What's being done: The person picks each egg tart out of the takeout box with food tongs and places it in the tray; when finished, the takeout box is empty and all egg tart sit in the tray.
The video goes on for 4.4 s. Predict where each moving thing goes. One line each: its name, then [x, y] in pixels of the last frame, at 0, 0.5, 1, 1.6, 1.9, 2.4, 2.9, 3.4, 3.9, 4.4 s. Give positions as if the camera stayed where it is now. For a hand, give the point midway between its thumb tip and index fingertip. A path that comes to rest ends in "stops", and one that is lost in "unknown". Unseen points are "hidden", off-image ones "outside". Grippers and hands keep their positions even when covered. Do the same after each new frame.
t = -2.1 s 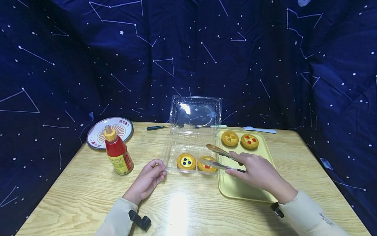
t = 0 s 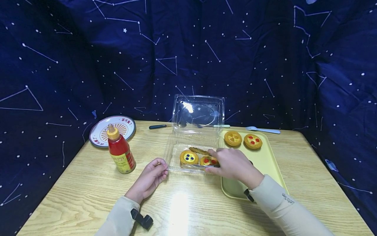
metal food tongs: [210, 161] [210, 161] [214, 157] [231, 155] [244, 154] [262, 154] [262, 158] [256, 160] [255, 160] [259, 159]
egg tart with blueberries: [189, 159] [189, 159] [191, 153] [209, 149] [221, 146] [239, 145] [240, 150] [236, 154] stops
right hand: [210, 161] [210, 161] [214, 157] [233, 155] [245, 154] [264, 155] [264, 158] [258, 159] [259, 159] [261, 158]

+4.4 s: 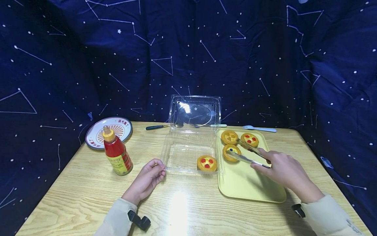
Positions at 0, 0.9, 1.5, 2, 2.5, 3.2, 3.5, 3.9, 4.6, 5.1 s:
metal food tongs: [255, 157] [238, 159] [227, 161] [223, 163] [219, 160] [220, 161] [219, 161] [219, 161] [221, 161] [231, 161]
egg tart with red berries: [207, 164] [207, 164] [207, 164] [207, 164] [202, 160] [202, 159] [202, 159] [201, 159] [202, 156] [211, 152]
right hand: [258, 156] [239, 158] [227, 161] [223, 164] [218, 160] [220, 162] [220, 161] [219, 162] [222, 161] [232, 161]

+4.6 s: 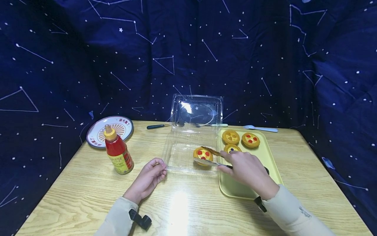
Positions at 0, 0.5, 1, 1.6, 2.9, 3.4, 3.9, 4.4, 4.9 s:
metal food tongs: [222, 161] [233, 160] [255, 163] [275, 166] [275, 165] [282, 162] [293, 163] [299, 164] [299, 166]
egg tart with red berries: [203, 156] [212, 152] [233, 151] [255, 153] stops
right hand: [223, 161] [233, 161] [256, 162] [276, 163] [276, 163] [283, 160] [294, 156] [302, 157] [303, 159]

